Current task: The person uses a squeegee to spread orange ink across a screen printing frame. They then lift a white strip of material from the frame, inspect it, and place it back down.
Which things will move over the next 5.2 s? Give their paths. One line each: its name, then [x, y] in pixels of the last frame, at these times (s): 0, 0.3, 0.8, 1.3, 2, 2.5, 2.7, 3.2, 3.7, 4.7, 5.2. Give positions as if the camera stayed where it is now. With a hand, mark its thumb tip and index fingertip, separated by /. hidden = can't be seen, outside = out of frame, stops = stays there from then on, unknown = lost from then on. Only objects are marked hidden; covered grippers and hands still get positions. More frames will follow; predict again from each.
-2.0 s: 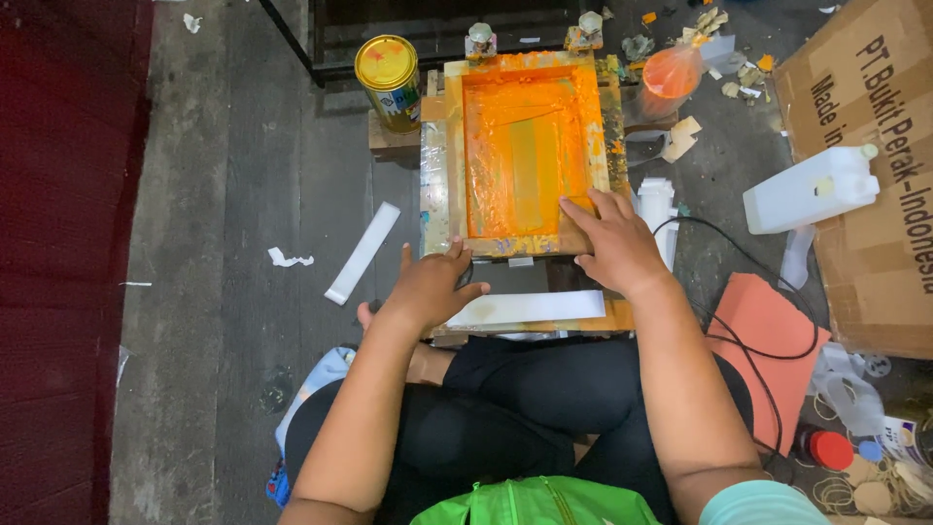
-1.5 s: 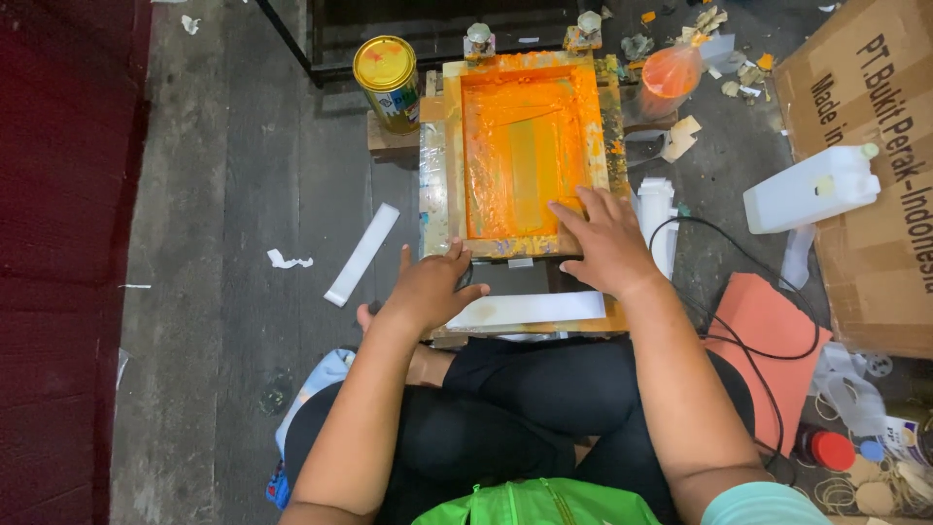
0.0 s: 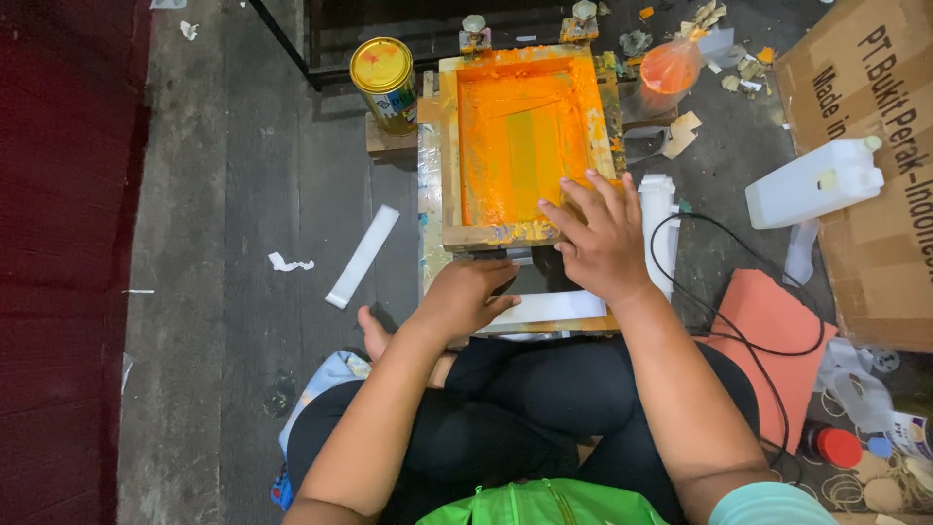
ink-stained wooden squeegee: [592, 201] [601, 184] [602, 175] [601, 175] [594, 192] [587, 214] stops
translucent white strip: [520, 258] [520, 258] [512, 239] [509, 241] [516, 264] [532, 306] [537, 280] [526, 224] [563, 241] [552, 249] [504, 247]
left hand: [516, 298]/[518, 270] [517, 288]/[520, 261] [508, 283]/[511, 271] [505, 279]/[508, 277] [477, 290]/[493, 283] [435, 273]/[442, 265] [428, 252]/[433, 246] [440, 227]/[443, 227] [491, 249]/[493, 246] [466, 247]/[469, 253] [436, 244]/[439, 246]
right hand: [563, 241]/[541, 210] [564, 224]/[547, 212] [566, 212]/[555, 206] [566, 214]/[554, 207] [560, 234]/[551, 210] [561, 252]/[544, 219] [559, 254]/[538, 222] [526, 242]/[537, 189] [510, 248]/[500, 224] [515, 247]/[504, 234] [516, 246]/[506, 231]

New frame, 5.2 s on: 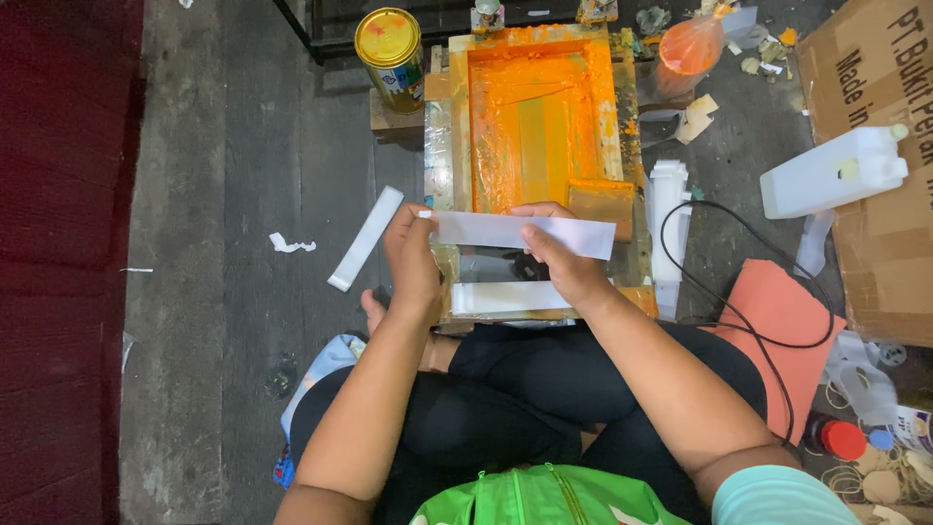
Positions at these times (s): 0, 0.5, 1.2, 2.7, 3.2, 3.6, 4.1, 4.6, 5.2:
translucent white strip: [519, 232] [485, 221] [468, 208] [469, 231] [480, 222] [515, 213] [530, 200] [521, 194] [519, 191]
left hand: [444, 228]/[447, 230] [403, 210]/[403, 217] [384, 199]/[389, 199] [500, 215]/[502, 216] [489, 200]/[488, 198] [478, 208]/[481, 209] [456, 202]/[469, 220] [441, 202]/[434, 196] [430, 203]/[429, 203]
right hand: [526, 232]/[516, 215] [532, 223]/[523, 204] [544, 213]/[530, 196] [523, 240]/[510, 210] [562, 220]/[545, 194] [603, 210]/[584, 182] [621, 199]/[606, 175] [607, 194]/[602, 177] [621, 197]/[607, 187]

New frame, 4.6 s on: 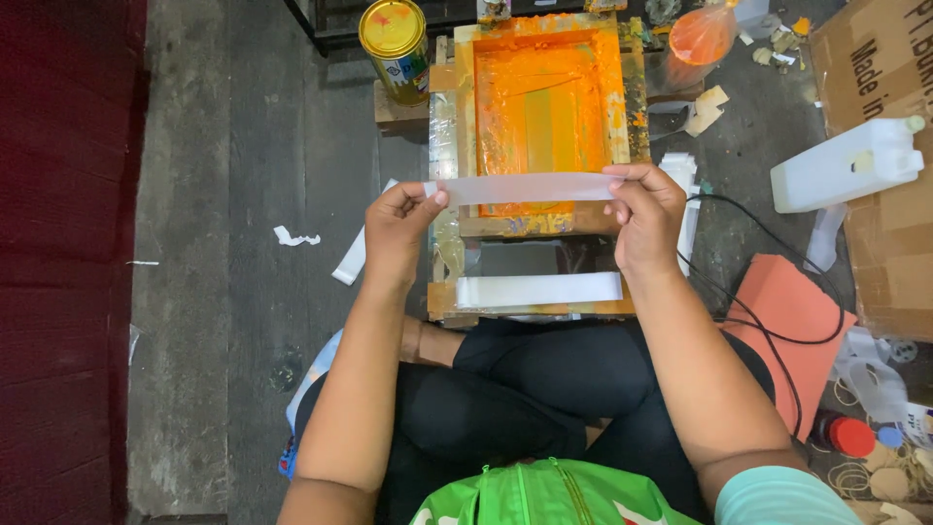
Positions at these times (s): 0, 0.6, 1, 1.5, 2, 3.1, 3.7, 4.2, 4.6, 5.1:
translucent white strip: [526, 187] [524, 183] [528, 184] [532, 184] [557, 217] [573, 226] [528, 216] [487, 206] [482, 201] [473, 203]
left hand: [446, 194]/[439, 188] [435, 196]/[433, 195] [424, 199]/[430, 178] [442, 196]/[432, 177] [480, 211]/[460, 202] [495, 225]/[468, 216] [453, 206]/[426, 193] [410, 195]/[388, 192] [405, 188]/[393, 184] [434, 191]/[449, 167]
right hand: [614, 187]/[608, 169] [627, 189]/[614, 180] [613, 184]/[613, 170] [596, 185]/[611, 152] [544, 222]/[534, 194] [534, 230]/[523, 209] [550, 217]/[543, 194] [553, 212]/[546, 190] [565, 204]/[553, 182] [558, 206]/[546, 189]

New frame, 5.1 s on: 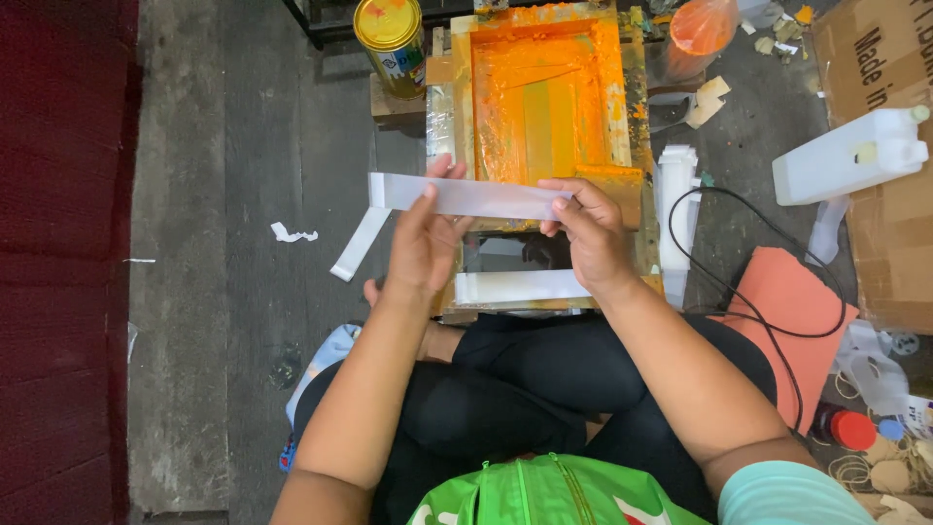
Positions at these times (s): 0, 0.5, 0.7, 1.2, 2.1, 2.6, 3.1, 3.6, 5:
translucent white strip: [471, 197] [446, 218] [441, 227] [445, 226] [489, 210] [507, 201] [521, 190] [519, 189] [532, 217]
left hand: [431, 185]/[447, 161] [501, 216]/[513, 183] [505, 219]/[520, 189] [494, 208]/[513, 186] [475, 197]/[497, 176] [470, 197]/[490, 176] [451, 191]/[469, 169] [429, 185]/[446, 162] [467, 206]/[464, 194]
right hand: [557, 200]/[544, 182] [533, 220]/[521, 200] [525, 228]/[514, 207] [532, 222]/[521, 202] [577, 196]/[565, 176] [597, 188]/[587, 169] [613, 179]/[603, 159] [609, 181]/[600, 161] [520, 236]/[511, 235]

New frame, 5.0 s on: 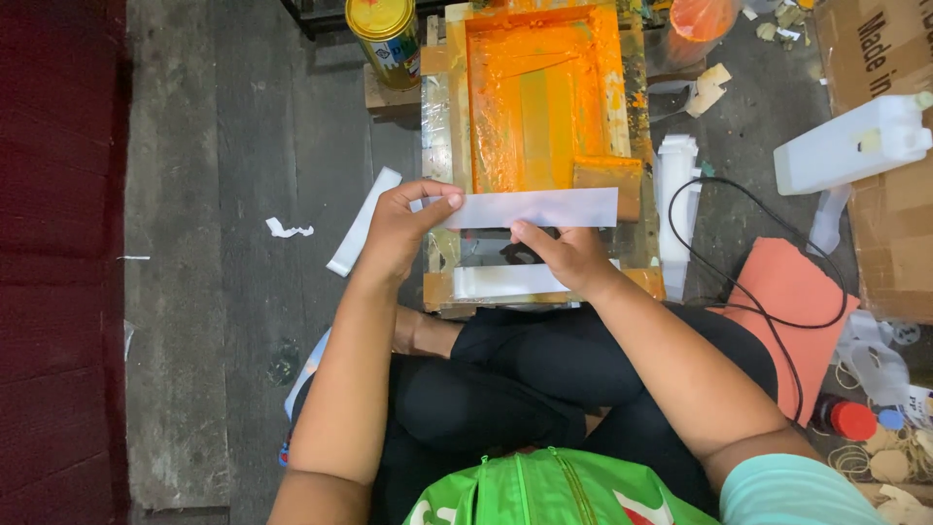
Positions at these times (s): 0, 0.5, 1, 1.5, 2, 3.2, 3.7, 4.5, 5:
translucent white strip: [531, 209] [535, 195] [557, 188] [513, 199] [361, 193] [368, 215] [356, 221] [357, 242] [357, 242]
left hand: [463, 198]/[461, 186] [466, 206]/[465, 198] [512, 246]/[514, 237] [437, 228]/[443, 221] [307, 218]/[315, 211] [337, 233]/[343, 236] [331, 221]/[319, 217] [340, 177]/[296, 144] [488, 301]/[466, 239]
right hand: [518, 228]/[509, 228] [527, 211]/[526, 221] [558, 189]/[557, 204] [545, 197]/[551, 197] [423, 186]/[425, 176] [405, 171]/[392, 174] [383, 176]/[386, 172] [513, 251]/[503, 223] [563, 280]/[554, 243]

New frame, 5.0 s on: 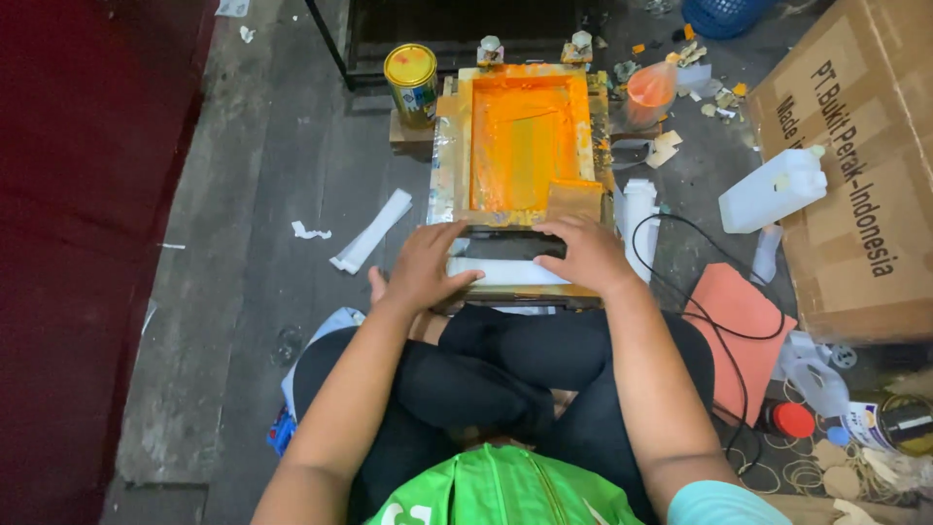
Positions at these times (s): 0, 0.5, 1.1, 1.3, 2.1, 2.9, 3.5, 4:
translucent white strip: [509, 271] [504, 271] [504, 270] [504, 270] [505, 271] [507, 267] [513, 255] [518, 192]
left hand: [480, 274]/[465, 220] [481, 291]/[480, 248] [480, 285]/[478, 256] [481, 284]/[477, 257] [484, 284]/[480, 257] [489, 278]/[486, 251] [490, 268]/[481, 222] [460, 210]/[438, 171]
right hand: [541, 258]/[535, 230] [549, 285]/[539, 255] [548, 283]/[541, 264] [549, 281]/[543, 265] [550, 283]/[546, 264] [541, 283]/[544, 260] [546, 268]/[549, 242] [572, 193]/[581, 182]

